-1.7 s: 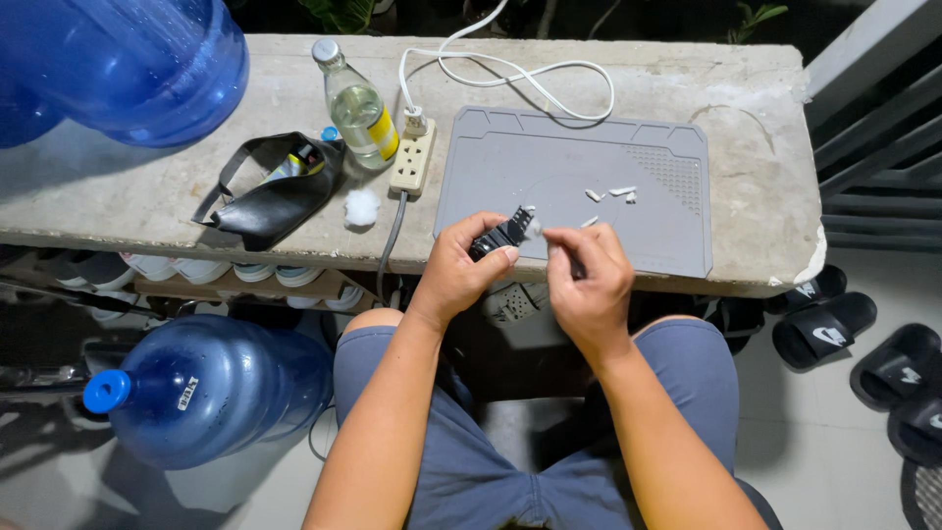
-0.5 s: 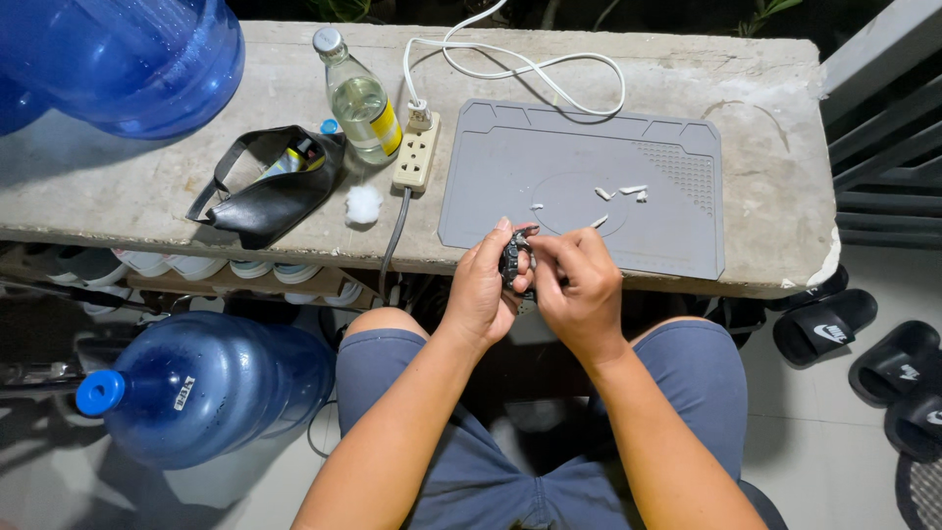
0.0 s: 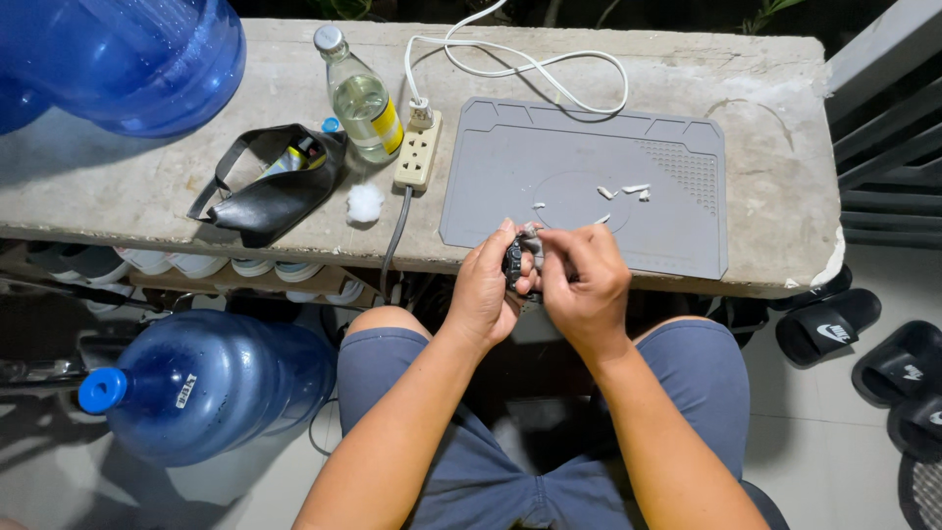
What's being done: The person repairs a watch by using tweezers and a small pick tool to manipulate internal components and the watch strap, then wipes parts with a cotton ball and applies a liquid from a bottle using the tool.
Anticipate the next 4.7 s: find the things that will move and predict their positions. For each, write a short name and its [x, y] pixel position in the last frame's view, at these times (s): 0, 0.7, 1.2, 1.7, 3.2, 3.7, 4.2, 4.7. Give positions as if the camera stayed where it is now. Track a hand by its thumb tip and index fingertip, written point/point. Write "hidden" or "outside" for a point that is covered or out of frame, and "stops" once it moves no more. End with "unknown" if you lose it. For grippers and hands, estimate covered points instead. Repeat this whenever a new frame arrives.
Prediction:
black wristwatch: [514, 262] [513, 259] [513, 264] [512, 265] [516, 267] [505, 285] [467, 418] outside
metal tweezers: [556, 256] [552, 255] [554, 257] [553, 258] [556, 270] [537, 291] [514, 428] outside
small cotton wad: [528, 233] [524, 233] [526, 234] [525, 236] [522, 242] [506, 265] [473, 413] outside
left hand: [508, 220]/[535, 226] [505, 221]/[533, 225] [504, 224]/[533, 225] [505, 225]/[533, 224] [495, 234]/[518, 229] [484, 258]/[502, 244] [438, 405]/[463, 377] outside
right hand: [548, 248]/[533, 240] [548, 249]/[533, 245] [553, 250]/[538, 242] [556, 250]/[542, 238] [546, 258]/[535, 248] [529, 278]/[516, 274] [510, 415]/[486, 419] outside

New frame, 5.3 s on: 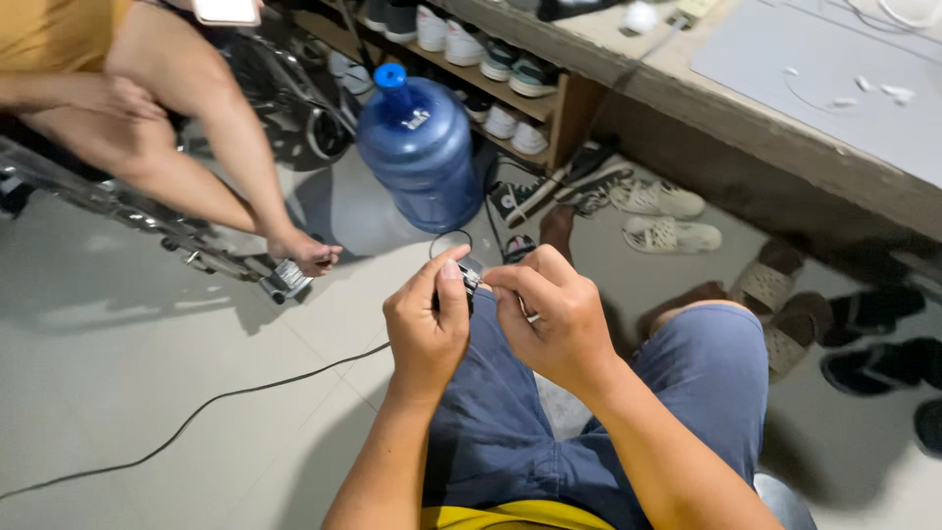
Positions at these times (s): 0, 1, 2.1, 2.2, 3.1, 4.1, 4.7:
black wristwatch: [465, 278] [429, 339] [440, 377] [443, 375] [467, 376] [470, 386] [466, 384]
metal tweezers: [514, 300] [486, 332] [522, 368] [524, 370] [526, 366] [529, 373] [529, 363]
small cotton wad: [475, 275] hidden [482, 362] [485, 363] [491, 353] [499, 363] [488, 356]
left hand: [446, 266]/[468, 248] [436, 322]/[446, 296] [468, 362]/[475, 357] [471, 362]/[478, 357] [479, 352]/[488, 351] [492, 365]/[499, 362] [483, 360]/[486, 360]
right hand: [505, 285]/[483, 280] [473, 315]/[456, 317] [509, 354]/[490, 358] [512, 356]/[493, 361] [502, 365]/[502, 351] [508, 357]/[505, 361] [513, 365]/[504, 350]

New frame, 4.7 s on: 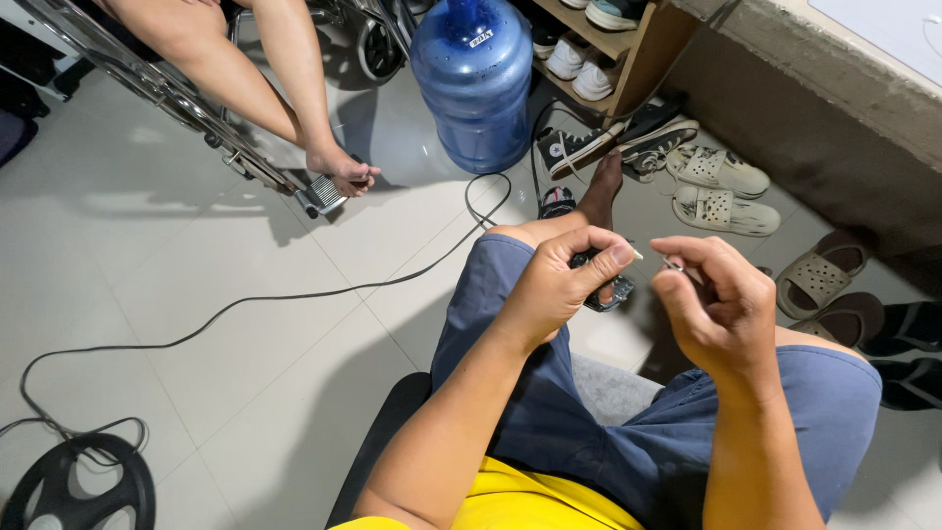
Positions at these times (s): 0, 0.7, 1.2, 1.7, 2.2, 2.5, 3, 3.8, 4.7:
black wristwatch: [598, 274] [583, 270] [583, 265] [590, 266] [593, 267] [588, 268] [584, 270] [578, 269] [571, 265]
metal tweezers: [681, 271] [659, 274] [657, 279] [661, 277] [661, 277] [656, 275] [655, 280] [652, 279] [646, 273]
right hand: [661, 267]/[655, 250] [650, 274]/[642, 258] [659, 281]/[641, 263] [662, 274]/[648, 264] [665, 273]/[649, 262] [660, 273]/[643, 262] [650, 275]/[640, 268] stops

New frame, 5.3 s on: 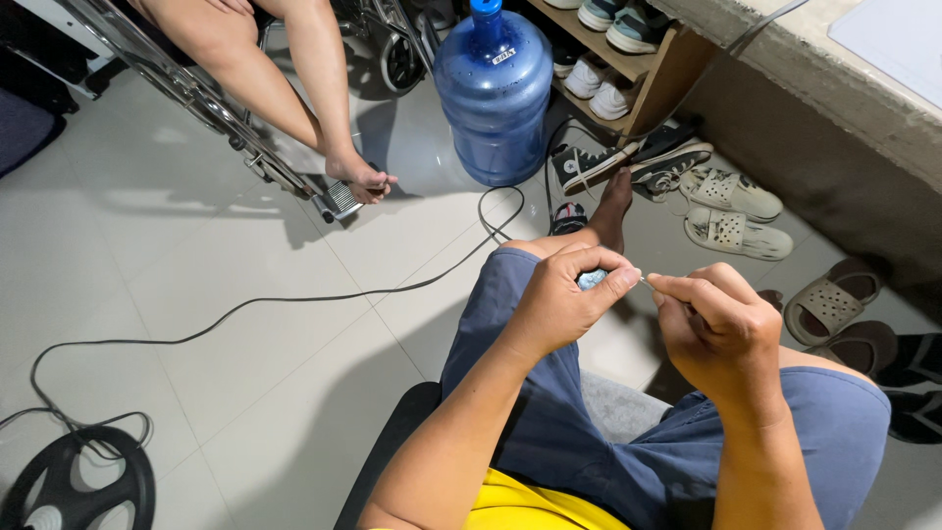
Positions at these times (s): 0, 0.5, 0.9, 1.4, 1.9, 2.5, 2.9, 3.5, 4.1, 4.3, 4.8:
black wristwatch: [592, 278] [594, 279] [593, 279] [608, 271] [676, 213] [753, 171] [781, 157] [822, 106] [837, 100] [836, 106] [852, 108]
metal tweezers: [665, 293] [670, 293] [669, 291] [709, 288] [773, 244] [824, 194] [841, 168] [900, 131] [904, 127] [911, 121] [933, 115]
small cotton wad: [639, 274] [642, 273] [641, 272] [673, 265] [729, 214] [777, 168] [796, 138] [858, 105] [861, 97] [871, 95] [896, 86]
left hand: [635, 273]/[634, 277] [636, 272]/[638, 275] [636, 270]/[638, 279] [653, 270]/[656, 245] [709, 233]/[715, 165] [762, 194]/[772, 94] [795, 185]/[826, 76] [829, 134]/[849, 32] [833, 129]/[883, 24] [831, 131]/[891, 28] [833, 128]/[913, 32]
right hand: [673, 290]/[652, 284] [677, 288]/[657, 283] [676, 289]/[658, 284] [702, 281]/[691, 276] [759, 232]/[753, 221] [804, 190]/[795, 178] [825, 161]/[818, 146] [877, 128]/[883, 107] [887, 126]/[890, 98] [890, 123]/[893, 98] [910, 122]/[914, 96]

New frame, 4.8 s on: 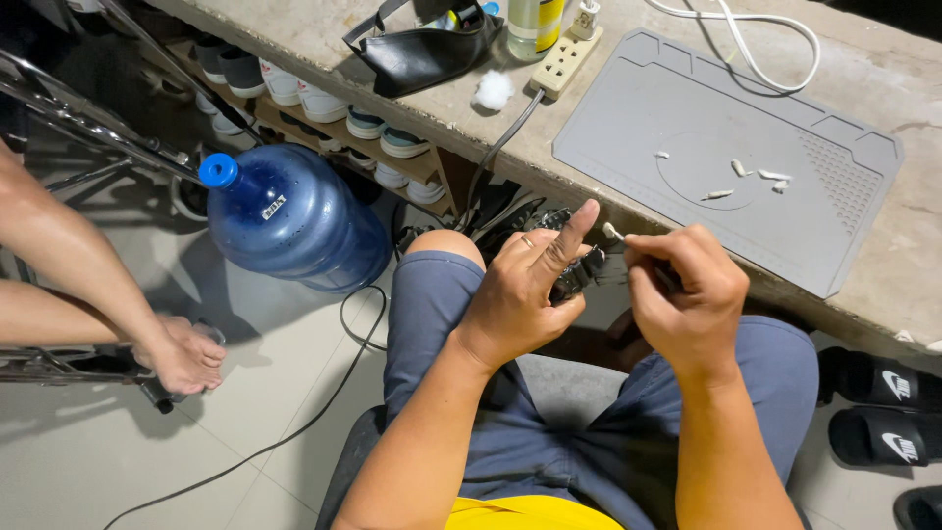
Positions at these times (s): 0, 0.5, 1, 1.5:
metal tweezers: [649, 259] [644, 264] [622, 270] [616, 268]
small cotton wad: [611, 231] [607, 244] [588, 248] [582, 250]
left hand: [573, 279]/[591, 208] [581, 246]/[580, 227] [583, 245]/[588, 239] [573, 246]/[576, 243]
right hand: [636, 261]/[626, 246] [633, 262]/[629, 252] [611, 265]/[609, 253] [604, 265]/[601, 254]

